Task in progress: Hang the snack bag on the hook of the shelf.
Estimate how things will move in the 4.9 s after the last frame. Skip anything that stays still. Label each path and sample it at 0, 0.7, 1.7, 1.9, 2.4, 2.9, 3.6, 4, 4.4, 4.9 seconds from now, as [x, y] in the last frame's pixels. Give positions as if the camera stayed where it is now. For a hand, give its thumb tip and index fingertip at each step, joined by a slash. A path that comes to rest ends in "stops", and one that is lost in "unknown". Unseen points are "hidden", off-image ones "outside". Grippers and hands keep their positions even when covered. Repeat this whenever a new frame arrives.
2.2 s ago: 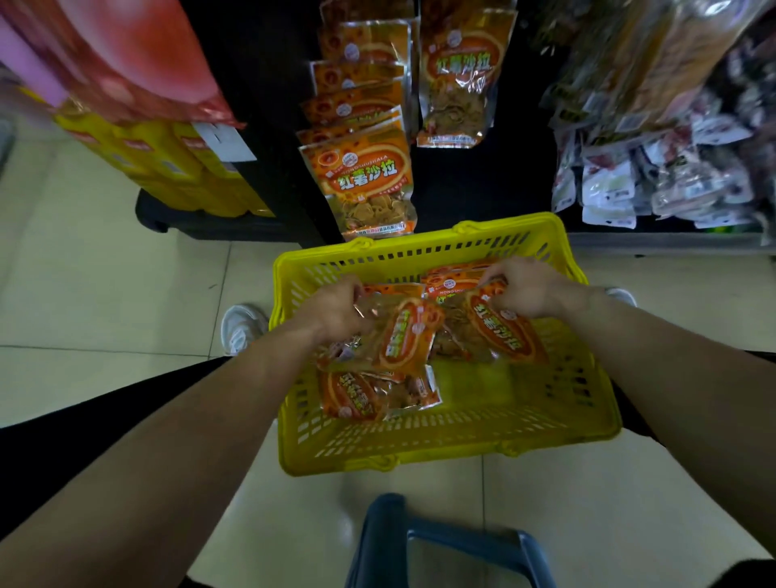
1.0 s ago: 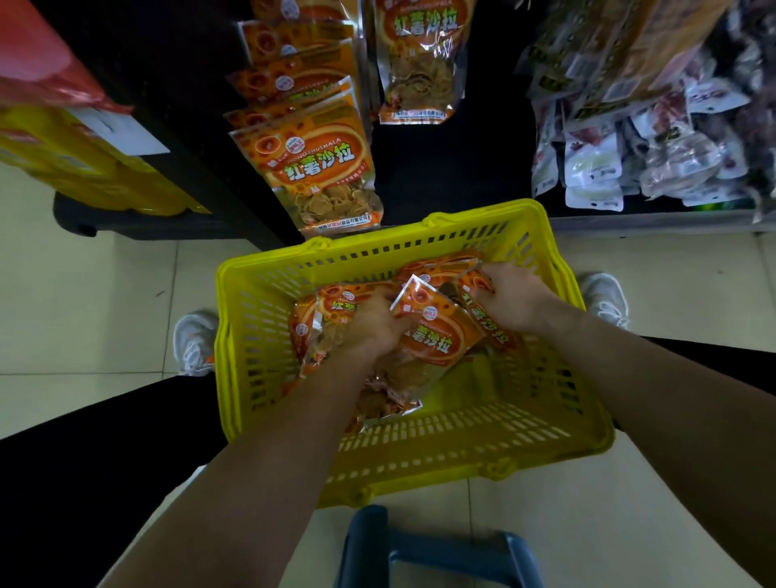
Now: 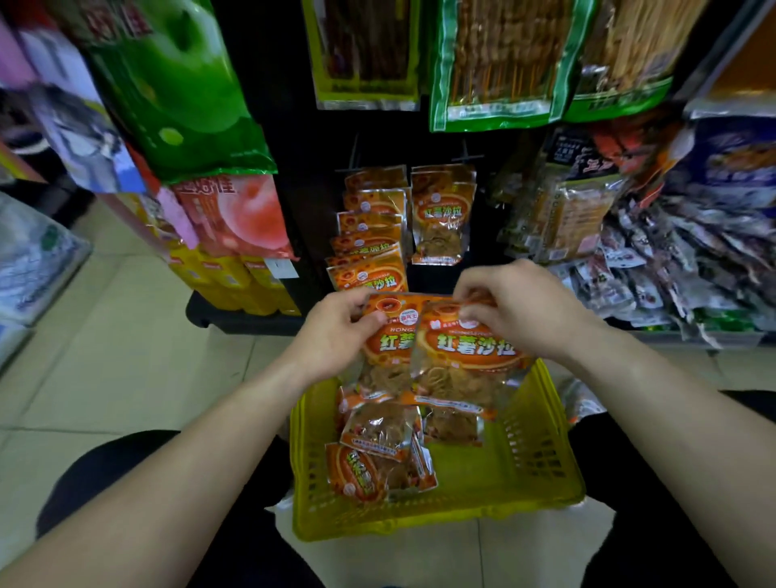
orange snack bag: [467, 355] [440, 312] [429, 300] [435, 315] [466, 263] [453, 254] [445, 242] stops
left hand: [385, 311]/[396, 302] [423, 262]/[423, 250] [417, 265]/[419, 249] [423, 271]/[423, 265] [402, 280]/[398, 264] [439, 292]/[436, 284] [451, 282]/[442, 251] [450, 288]/[440, 254] [451, 283]/[442, 257] [443, 307]/[436, 278]
right hand: [457, 310]/[456, 304] [433, 271]/[449, 251] [445, 269]/[446, 263] [439, 287]/[448, 277] [474, 225]/[472, 215] [454, 228]/[453, 220] [447, 213]/[442, 204] [451, 220]/[450, 199] [461, 223]/[465, 196] [473, 278]/[477, 249]

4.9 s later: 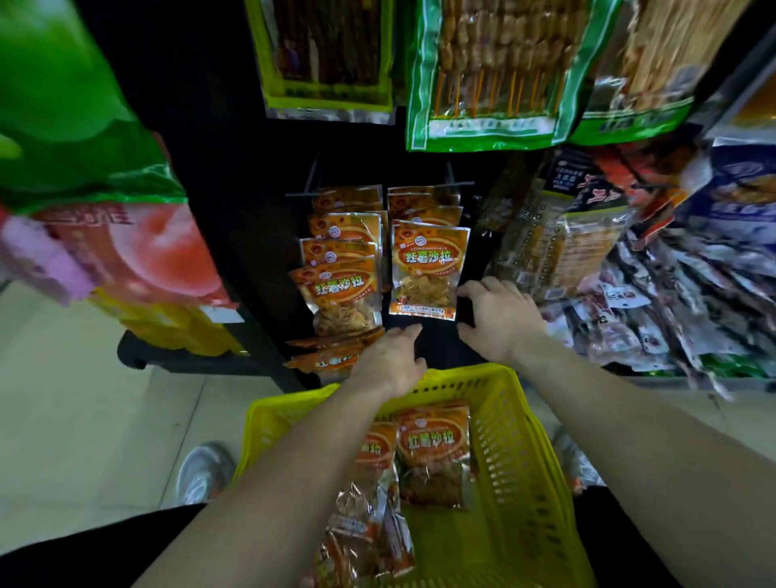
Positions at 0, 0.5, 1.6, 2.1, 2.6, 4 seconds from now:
orange snack bag: [364, 479] [364, 479] [364, 479] [364, 479] [359, 474] [440, 482]
orange snack bag: [433, 455] [433, 455] [433, 455] [433, 455] [434, 448] [439, 422]
orange snack bag: [336, 358] [329, 327] [339, 332] stops
left hand: [423, 356]/[415, 319] [399, 319]/[404, 309] [346, 352]/[339, 325] [362, 466]/[354, 434] [353, 492]/[342, 457] [413, 450]/[390, 426]
right hand: [460, 326]/[464, 289] [403, 376]/[394, 343] [386, 370]/[372, 336] [435, 450]/[427, 408] [412, 479]/[422, 438] [466, 452]/[465, 447]

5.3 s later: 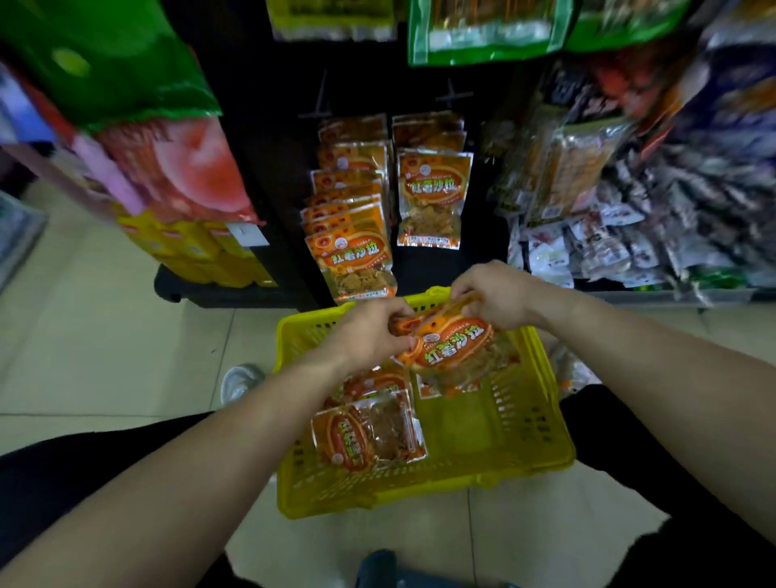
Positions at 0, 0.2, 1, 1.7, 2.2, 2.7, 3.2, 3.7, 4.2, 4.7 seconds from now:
orange snack bag: [455, 346] [445, 320] [403, 277] [407, 281] [407, 279] [412, 295] [448, 235] [447, 224] [431, 219] [430, 214]
orange snack bag: [424, 325] [414, 280] [389, 186] hidden hidden hidden hidden hidden hidden hidden
left hand: [416, 342]/[415, 320] [402, 306]/[405, 273] [362, 207]/[350, 194] [369, 198]/[365, 215] [375, 208]/[370, 205] [391, 231]/[386, 231] [383, 226]/[376, 209] [422, 259]/[420, 249] [441, 252]/[435, 228] [446, 263]/[435, 233]
right hand: [461, 312]/[462, 310] [459, 272]/[454, 266] [421, 214]/[420, 196] [416, 213]/[419, 219] [418, 209]/[421, 213] [405, 248]/[408, 244] [452, 182]/[450, 165] [442, 190]/[443, 181] [424, 187]/[425, 180] [454, 193]/[458, 155]

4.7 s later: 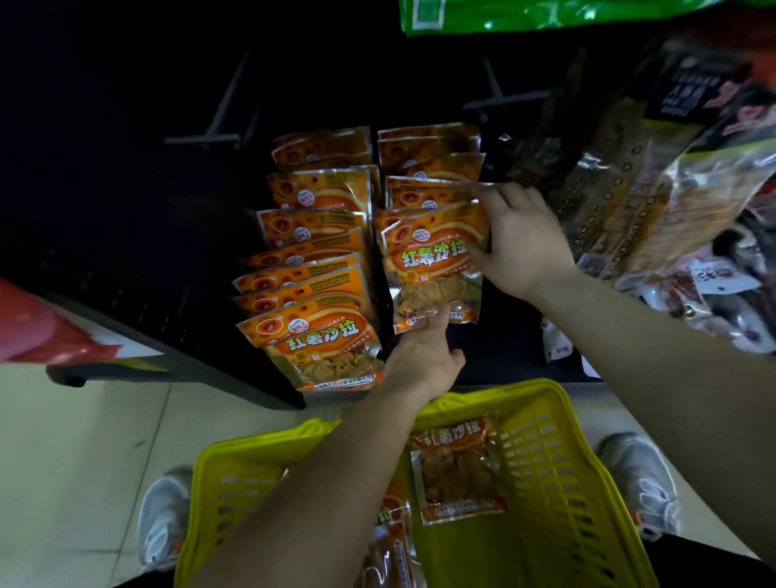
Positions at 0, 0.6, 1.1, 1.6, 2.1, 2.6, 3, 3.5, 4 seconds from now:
orange snack bag: outside outside outside outside [458, 533] [439, 539] [414, 541] outside outside
left hand: [459, 346]/[442, 297] [393, 484]/[383, 412] [329, 581]/[320, 537] [356, 569]/[366, 547] [344, 547]/[336, 488] [349, 500]/[355, 494] [343, 500]/[354, 488] [262, 551]/[295, 533] [248, 461]/[296, 462]
right hand: [472, 246]/[478, 189] [480, 400]/[481, 343] [444, 552]/[432, 484] [379, 586]/[371, 538] [459, 515]/[462, 476] [434, 508]/[444, 496] [428, 514]/[418, 502] outside [472, 458]/[490, 459]

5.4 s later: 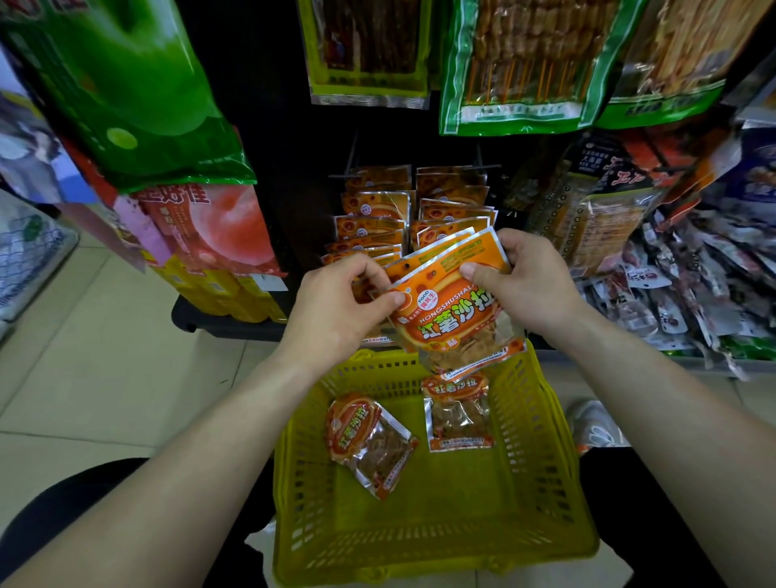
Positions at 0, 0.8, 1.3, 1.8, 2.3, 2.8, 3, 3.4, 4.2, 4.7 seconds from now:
orange snack bag: [455, 306] [427, 313] [435, 328] [436, 351] [448, 337] [472, 270] [460, 289] [449, 283] stops
left hand: [406, 293]/[385, 290] [388, 281]/[393, 264] [388, 283]/[400, 269] [406, 306]/[423, 295] [414, 297]/[424, 286] [407, 307]/[412, 302] [437, 318]/[439, 312] [458, 313]/[456, 292] [439, 329]/[435, 306] [370, 420]/[362, 409]
right hand: [462, 262]/[466, 248] [446, 281]/[457, 269] [446, 278]/[467, 287] [431, 320]/[435, 311] [452, 300]/[465, 301] [473, 240]/[477, 240] [462, 256]/[463, 251] [455, 250]/[454, 248] [471, 274]/[475, 243] [461, 398]/[465, 373]

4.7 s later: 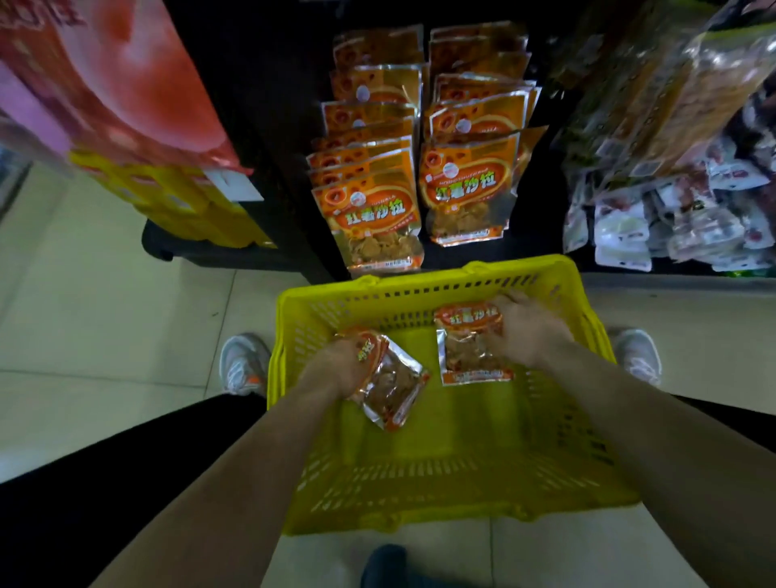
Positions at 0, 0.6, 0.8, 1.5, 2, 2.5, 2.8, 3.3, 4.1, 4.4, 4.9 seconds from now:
orange snack bag: [382, 376] [388, 381] [385, 383] [401, 392] [402, 392] [400, 393] [399, 386] [382, 333] [434, 281] hidden hidden
orange snack bag: [473, 343] [477, 349] [469, 367] [475, 391] [479, 401] [477, 395] [473, 394] [462, 355] [465, 285] [442, 245] [433, 220]
left hand: [376, 357]/[366, 344] [373, 368]/[355, 348] [388, 374]/[367, 365] [400, 388]/[389, 353] [377, 372]/[370, 350] [371, 371]/[356, 353] [381, 356]/[376, 354] [380, 324]/[375, 329] [429, 175]/[416, 226] [402, 164]/[393, 154] [373, 124]/[371, 89]
right hand: [484, 331]/[488, 303] [477, 351]/[489, 327] [471, 375]/[479, 354] [465, 390]/[469, 332] [471, 367]/[469, 354] [466, 355]/[466, 353] [465, 351]/[464, 350] [463, 320]/[464, 326] [460, 185]/[474, 178] [459, 148]/[497, 120] [486, 114]/[492, 104]

